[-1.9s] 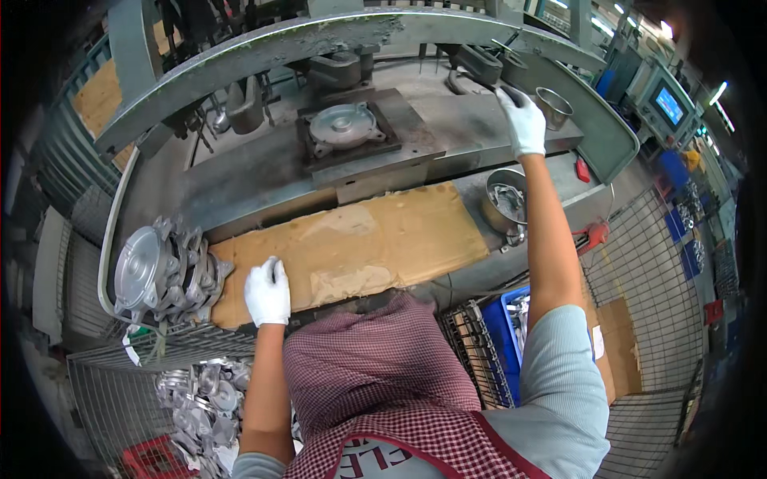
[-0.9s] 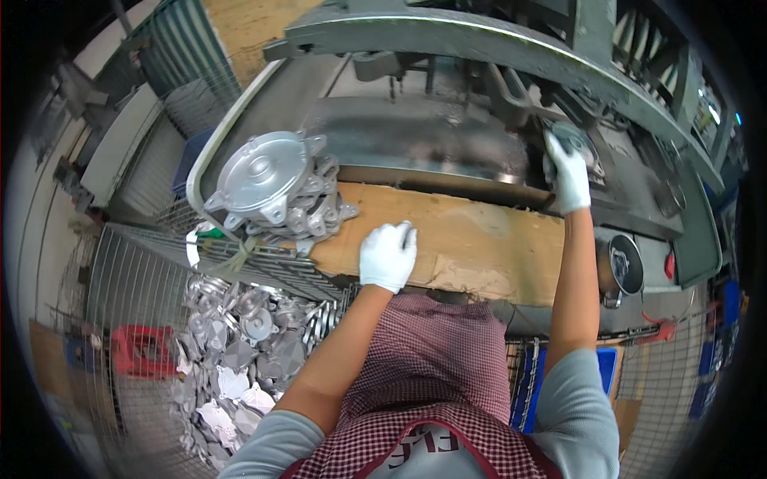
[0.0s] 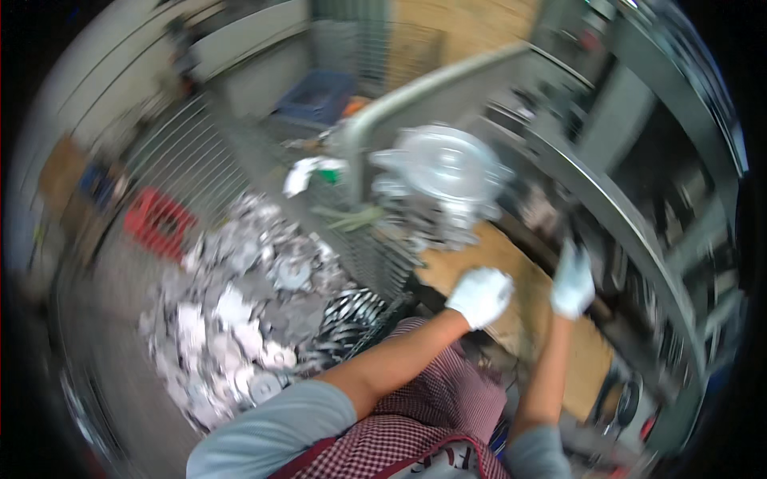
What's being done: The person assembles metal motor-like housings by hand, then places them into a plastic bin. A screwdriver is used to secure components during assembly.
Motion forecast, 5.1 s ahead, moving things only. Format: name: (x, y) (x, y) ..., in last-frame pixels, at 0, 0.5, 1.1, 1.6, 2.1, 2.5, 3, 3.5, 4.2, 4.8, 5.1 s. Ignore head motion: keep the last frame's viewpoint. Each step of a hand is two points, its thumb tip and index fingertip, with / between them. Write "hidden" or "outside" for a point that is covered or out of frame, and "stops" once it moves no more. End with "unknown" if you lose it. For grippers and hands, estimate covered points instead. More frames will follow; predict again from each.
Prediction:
round silver housing with four lugs: hidden (297, 317) (297, 317) (297, 317) (321, 320) (310, 309) (303, 312) (374, 328) (492, 406) (508, 378) (377, 343)
round silver housing with four lugs: hidden hidden hidden hidden hidden hidden hidden (483, 396) (523, 343) (527, 373) (465, 378)
small brush with pale handle: (570, 232) hidden hidden hidden hidden (635, 391) stops
left hand: (509, 290)/(500, 291) (515, 287)/(509, 288) (516, 286)/(508, 287) (367, 331)/(364, 326) (305, 348)/(301, 342) (337, 306)/(337, 298) (314, 302)/(308, 300) (350, 356)/(345, 349) (453, 376)/(461, 373) (434, 386)/(463, 373) (328, 351)/(328, 357)
right hand: (568, 257)/(572, 245) (650, 398)/(657, 401) (639, 410)/(647, 409) (595, 435)/(623, 421) (599, 434)/(611, 429) (595, 454)/(599, 455) (593, 455)/(593, 458) (518, 384)/(491, 380) (563, 375)/(539, 359) (544, 370)/(522, 347) (536, 375)/(477, 343)

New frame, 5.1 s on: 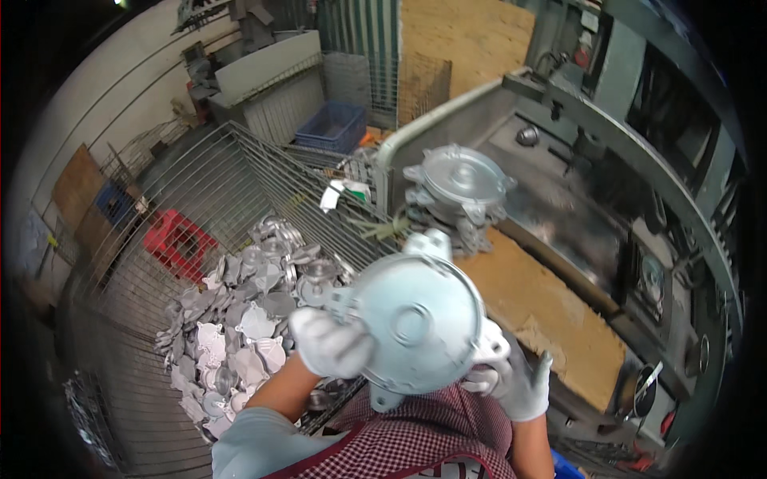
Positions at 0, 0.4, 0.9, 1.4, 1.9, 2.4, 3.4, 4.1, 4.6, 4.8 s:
round silver housing with four lugs: (651, 279) (651, 279) (651, 279) (651, 279) (651, 279) (651, 279) (572, 206) (563, 328) stops
round silver housing with four lugs: (463, 176) (463, 176) (463, 176) (463, 176) (463, 176) (463, 176) (511, 207) (567, 206) (573, 203) (573, 203)
round silver housing with four lugs: (412, 323) (347, 88) hidden hidden hidden hidden hidden hidden hidden hidden
round silver housing with four lugs: (489, 365) (550, 410) hidden hidden hidden hidden hidden hidden hidden hidden
red-handled screwdriver: (641, 461) (646, 461) (649, 460) (651, 460) (606, 249) (668, 394) (658, 447) (658, 447) (658, 447) (647, 463)
left hand: (364, 339)/(366, 341) (327, 116)/(331, 93) (347, 100)/(336, 82) (509, 296)/(523, 281) (508, 282)/(506, 276) (501, 300)/(509, 284) (476, 252)/(461, 229) (557, 220)/(556, 212) (566, 243)/(567, 223) (550, 298)/(557, 274)
right hand: (554, 354)/(498, 333) (606, 406)/(585, 388) (628, 462)/(631, 473) (647, 453)/(641, 464) (580, 254)/(587, 265) (652, 396)/(662, 389) (551, 233)/(564, 222) (548, 377)/(571, 364) (633, 446)/(639, 463) (636, 459)/(628, 470)

